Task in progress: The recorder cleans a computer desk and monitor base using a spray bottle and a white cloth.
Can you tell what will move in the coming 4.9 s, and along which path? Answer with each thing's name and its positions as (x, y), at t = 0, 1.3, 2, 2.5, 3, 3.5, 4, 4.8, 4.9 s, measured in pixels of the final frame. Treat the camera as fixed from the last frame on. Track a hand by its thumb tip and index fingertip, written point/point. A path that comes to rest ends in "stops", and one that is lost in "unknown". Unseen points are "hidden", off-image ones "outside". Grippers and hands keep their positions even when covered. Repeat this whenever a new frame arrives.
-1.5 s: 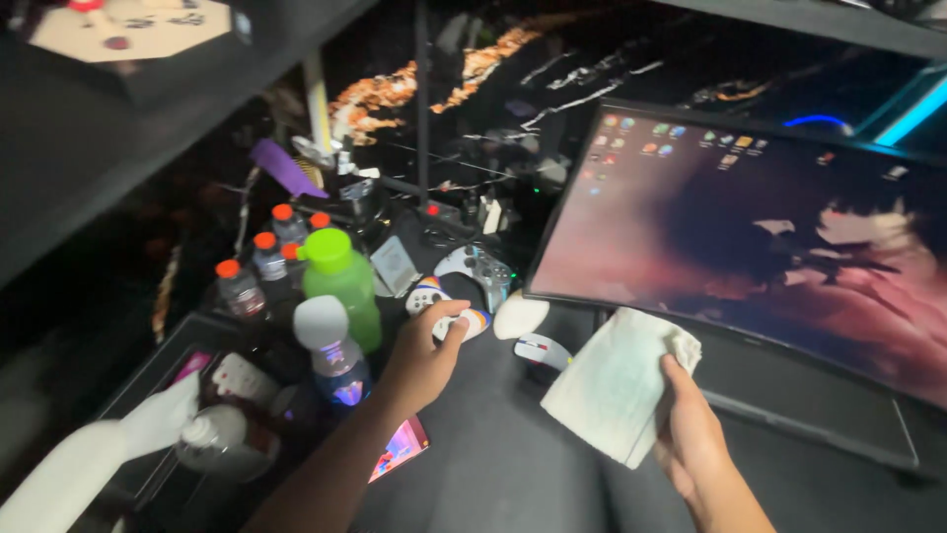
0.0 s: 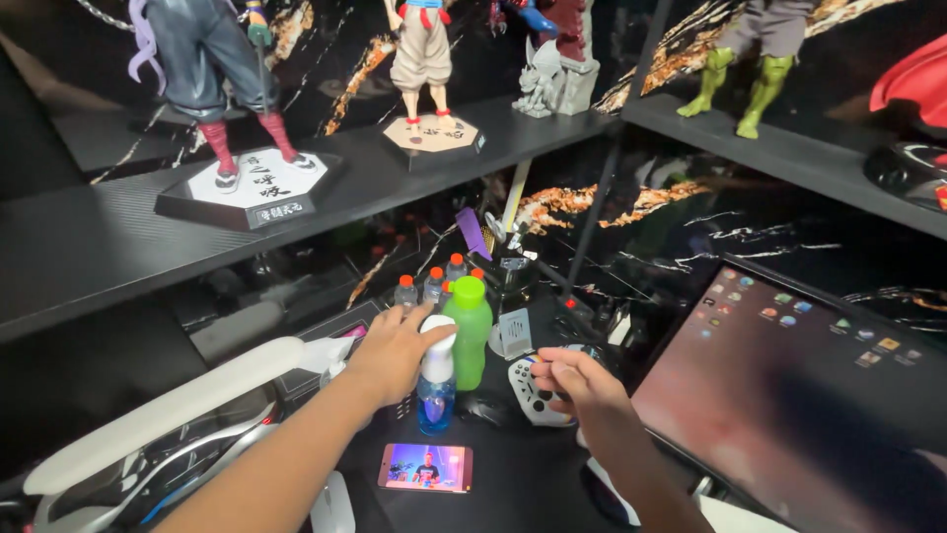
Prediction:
blue spray bottle with white top: (436, 378) (607, 460) outside outside outside outside (629, 521) (485, 383) (474, 382)
left hand: (414, 362)/(453, 329) (628, 452)/(657, 400) outside outside outside outside/(635, 515) (547, 446)/(558, 429) (428, 358)/(437, 350) (419, 353)/(428, 348)
right hand: (564, 363)/(541, 357) (598, 449)/(607, 404) outside outside outside outside (631, 460)/(650, 448) (446, 345)/(474, 323) (433, 345)/(460, 320)

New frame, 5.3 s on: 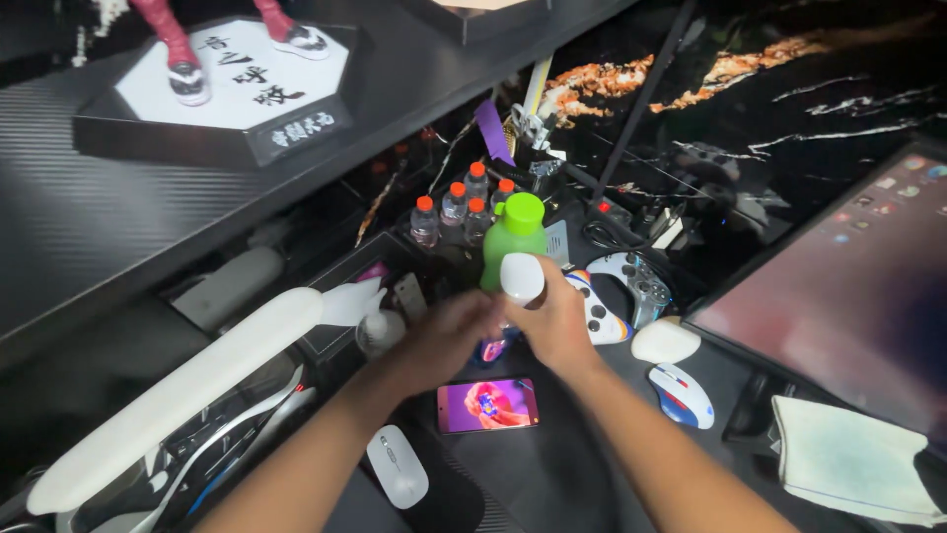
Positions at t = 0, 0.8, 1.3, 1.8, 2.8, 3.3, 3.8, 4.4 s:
white cloth: (858, 459) (858, 459) (864, 483) outside outside outside outside outside
blue spray bottle with white top: (507, 311) (443, 304) stops
left hand: (496, 307)/(501, 320) (772, 435)/(753, 428) (749, 445)/(733, 439) (819, 482)/(836, 512) (688, 491)/(706, 462) (672, 491)/(691, 457) (675, 489)/(695, 457) (670, 484)/(687, 453)
right hand: (499, 296)/(516, 260) (850, 505)/(835, 513) (852, 513)/(825, 510) outside outside outside outside outside

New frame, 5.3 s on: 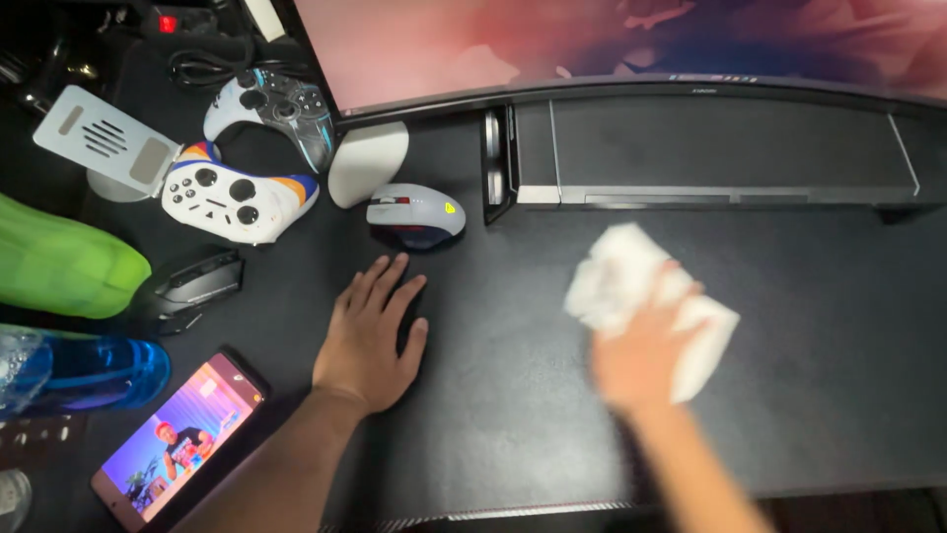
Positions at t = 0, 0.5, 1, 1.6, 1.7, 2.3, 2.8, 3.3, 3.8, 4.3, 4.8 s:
white cloth: (648, 309) (752, 281) (653, 372) (610, 416) (713, 375) (660, 396) (514, 385) (737, 306) (720, 270) (579, 285) (669, 252)
left hand: (421, 323)/(418, 276) (418, 323)/(414, 274) (418, 319)/(412, 271) (416, 320)/(412, 272) (414, 318)/(410, 272) (412, 316)/(406, 270) (413, 320)/(409, 271) (411, 318)/(408, 272) (412, 316)/(406, 268) (412, 315)/(409, 269) (623, 273)/(621, 218)
right hand: (603, 322)/(629, 266) (700, 297)/(729, 254) (624, 408)/(620, 346) (594, 454)/(568, 391) (679, 408)/(690, 347) (630, 433)/(623, 373) (491, 431)/(483, 335) (680, 298)/(724, 266) (686, 286)/(709, 250) (564, 325)/(538, 265) (632, 283)/(648, 231)

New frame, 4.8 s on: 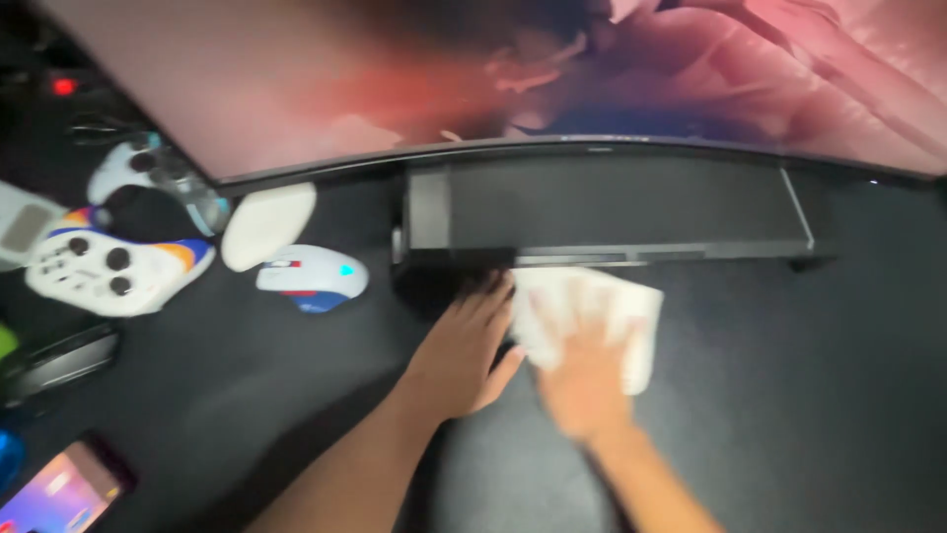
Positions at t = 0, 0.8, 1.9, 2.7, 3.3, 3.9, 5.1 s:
white cloth: (587, 326) (597, 353) (764, 425) outside outside outside (946, 379)
left hand: (521, 357)/(519, 300) (526, 350)/(515, 273) (552, 342)/(550, 273) (689, 358)/(697, 295) (759, 355)/(766, 297) (757, 353)/(767, 298) (756, 344)/(763, 288)
right hand: (551, 357)/(566, 303) (578, 396)/(559, 321) (736, 471)/(727, 393) outside outside outside (849, 408)/(901, 334)

